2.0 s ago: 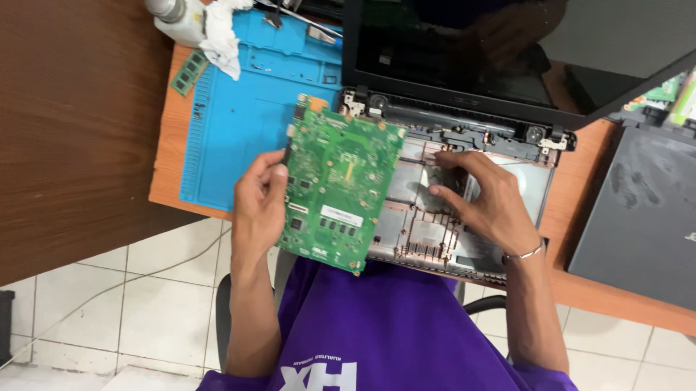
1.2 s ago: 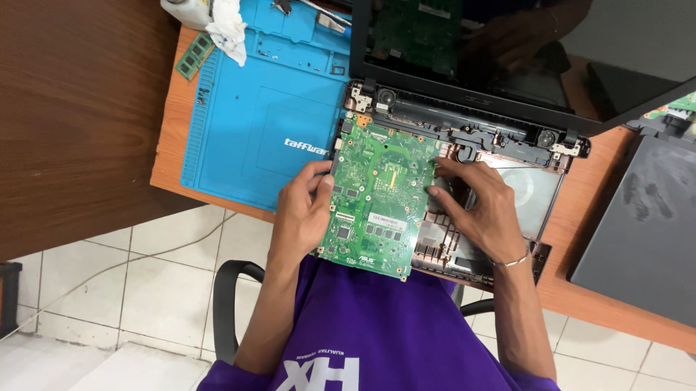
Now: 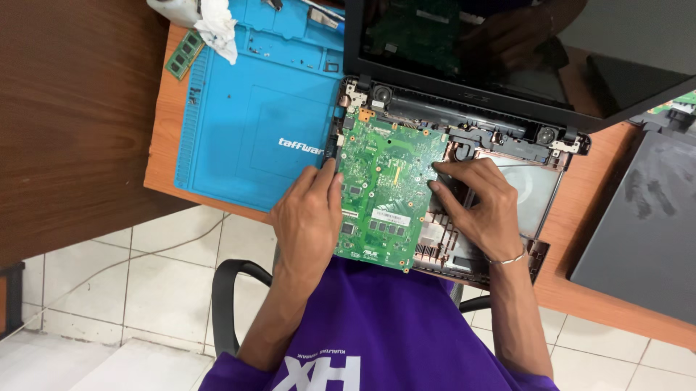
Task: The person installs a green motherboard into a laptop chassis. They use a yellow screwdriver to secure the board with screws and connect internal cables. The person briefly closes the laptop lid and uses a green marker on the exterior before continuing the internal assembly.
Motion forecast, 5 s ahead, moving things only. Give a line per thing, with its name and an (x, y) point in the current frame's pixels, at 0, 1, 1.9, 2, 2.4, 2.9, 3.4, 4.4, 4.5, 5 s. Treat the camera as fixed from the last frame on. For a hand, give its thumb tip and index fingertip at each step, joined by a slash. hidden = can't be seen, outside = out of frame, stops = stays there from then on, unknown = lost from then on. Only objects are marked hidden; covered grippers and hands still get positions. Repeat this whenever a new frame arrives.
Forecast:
left hand: (339, 176)/(331, 162) (303, 203)/(308, 193) (313, 204)/(316, 190) (319, 206)/(319, 190) (326, 206)/(316, 180) (326, 203)/(316, 179) (324, 197)/(315, 176) stops
right hand: (433, 186)/(439, 166) (429, 193)/(431, 164) (422, 206)/(433, 162) (424, 206)/(435, 159) (425, 205)/(430, 158) (418, 208)/(422, 164) (418, 202)/(418, 166) (418, 202)/(420, 174) (419, 203)/(421, 178) (416, 202)/(416, 184)

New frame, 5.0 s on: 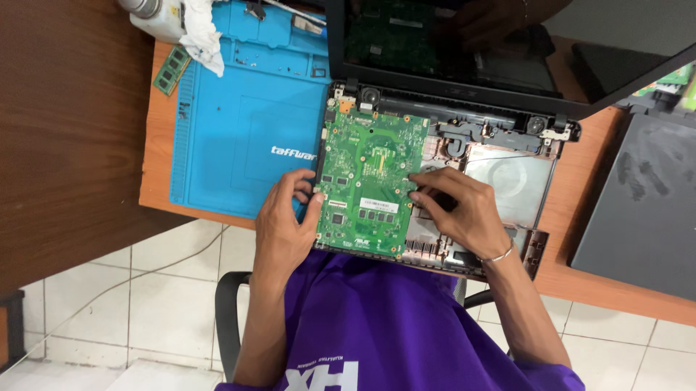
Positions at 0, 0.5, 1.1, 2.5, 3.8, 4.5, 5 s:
green laptop motherboard: (370, 181) (370, 182) (371, 182) (328, 178) (277, 159) stops
left hand: (321, 195)/(309, 174) (321, 192)/(308, 174) (322, 192)/(311, 175) (269, 177)/(278, 180) (233, 156)/(229, 165) (334, 37)/(343, 17) (333, 25)/(340, 21)
right hand: (412, 195)/(412, 177) (411, 197)/(411, 179) (419, 191)/(426, 148) (420, 193)/(421, 163) (441, 172)/(447, 149) (603, 137)/(648, 112) (590, 96)/(617, 79)

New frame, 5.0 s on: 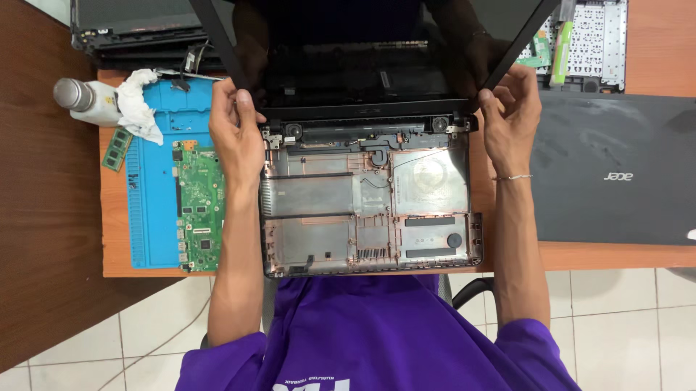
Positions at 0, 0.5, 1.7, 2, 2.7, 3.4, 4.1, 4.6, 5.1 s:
black ASUS laptop: (368, 128) (370, 125) (370, 134) (377, 153) (383, 175) (371, 188) (370, 201) stops
left hand: (244, 89)/(251, 83) (245, 91)/(251, 85) (248, 124)/(259, 108) (263, 133)/(255, 116) (256, 168)/(258, 182) (264, 191)/(256, 201) (263, 166)/(258, 174) (314, 128)/(311, 128) (319, 130)/(318, 132)
right hand: (481, 91)/(496, 73) (483, 90)/(501, 73) (497, 113)/(491, 97) (502, 125)/(498, 110) (505, 160)/(502, 170) (472, 191)/(482, 192) (441, 166)/(452, 167) (402, 112)/(407, 95) (370, 80)/(369, 76)

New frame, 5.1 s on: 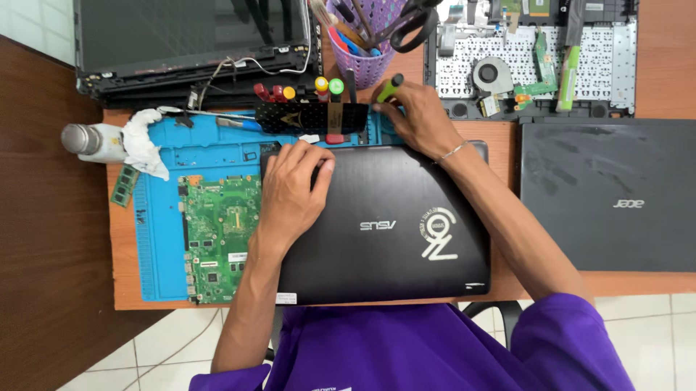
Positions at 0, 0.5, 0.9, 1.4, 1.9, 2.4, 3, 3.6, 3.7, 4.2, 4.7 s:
black ASUS laptop: (377, 224) (377, 224) (377, 224) (377, 224) (377, 224) (377, 224) (381, 222) (379, 219) (381, 217) (381, 216) (386, 212)
yellow-green screwdriver: (388, 90) (401, 99) (369, 193) (318, 232) (386, 299) (387, 300) (376, 313) (387, 326) (390, 327) (394, 336) (382, 331)
left hand: (330, 162)/(329, 163) (330, 165)/(328, 163) (367, 174)/(365, 155) (320, 200)/(315, 208) (393, 318)/(388, 256) (387, 303)/(388, 264) (387, 308)/(380, 287) (382, 302)/(380, 298) (382, 302)/(379, 300) (382, 306)/(380, 304) (388, 307)/(382, 306)
right hand: (378, 106)/(378, 102) (389, 109)/(388, 103) (384, 187)/(389, 177) (455, 211)/(467, 183) (470, 239)/(499, 192) (450, 307)/(464, 223) (448, 306)/(473, 220) (455, 294)/(503, 207) (457, 290)/(509, 204) (457, 286)/(520, 203) (464, 282)/(480, 223)

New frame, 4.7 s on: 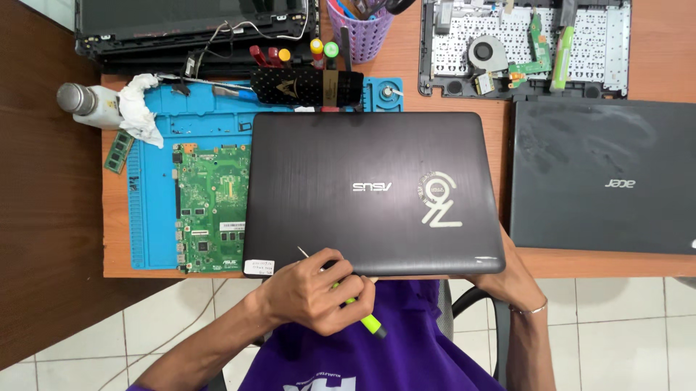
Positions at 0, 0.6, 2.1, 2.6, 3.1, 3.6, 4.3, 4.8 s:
black ASUS laptop: (372, 190) (375, 184) (378, 136) (371, 148) (374, 138) stops
yellow-green screwdriver: (351, 303) (355, 291) hidden (208, 137) (240, 132) stops
left hand: (367, 285)/(361, 283) (362, 269)/(365, 252) unknown
right hand: (449, 265)/(469, 207) (442, 271)/(458, 239) (448, 285)/(446, 205) (528, 113)/(518, 96) (524, 92)/(502, 121) (524, 89)/(502, 120) (525, 92)/(500, 123) (521, 102)/(501, 124)

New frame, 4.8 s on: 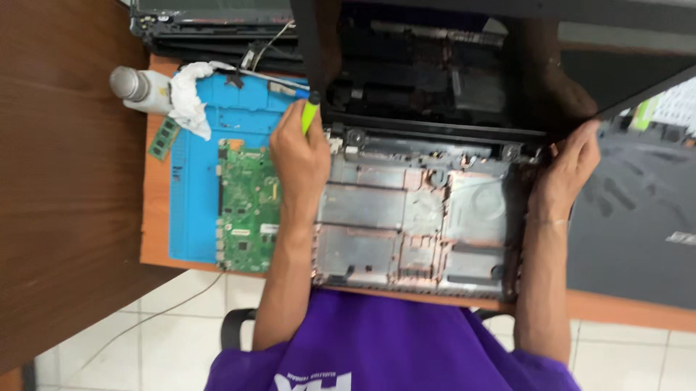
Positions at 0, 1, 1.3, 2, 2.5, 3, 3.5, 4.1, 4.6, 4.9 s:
yellow-green screwdriver: (308, 118) (321, 129) (323, 126) (328, 135) (323, 138) (326, 131) (303, 161) (275, 140) (277, 137) (270, 151)
left hand: (315, 108)/(313, 107) (330, 120)/(321, 113) (336, 119)/(322, 116) (332, 126)/(323, 108) (330, 133)/(322, 116) (333, 132)/(316, 108) (314, 160)/(307, 147) (283, 137)/(300, 138) (281, 139)/(305, 141) (295, 142)/(299, 143)
right hand: (594, 126)/(566, 145) (577, 121)/(579, 103) (571, 120)/(580, 100) (565, 128)/(570, 108) (551, 127)/(556, 108) (574, 130)/(583, 107) (538, 173)/(571, 148) (381, 181)/(384, 153) (327, 165)/(330, 159) (328, 163)/(330, 159)

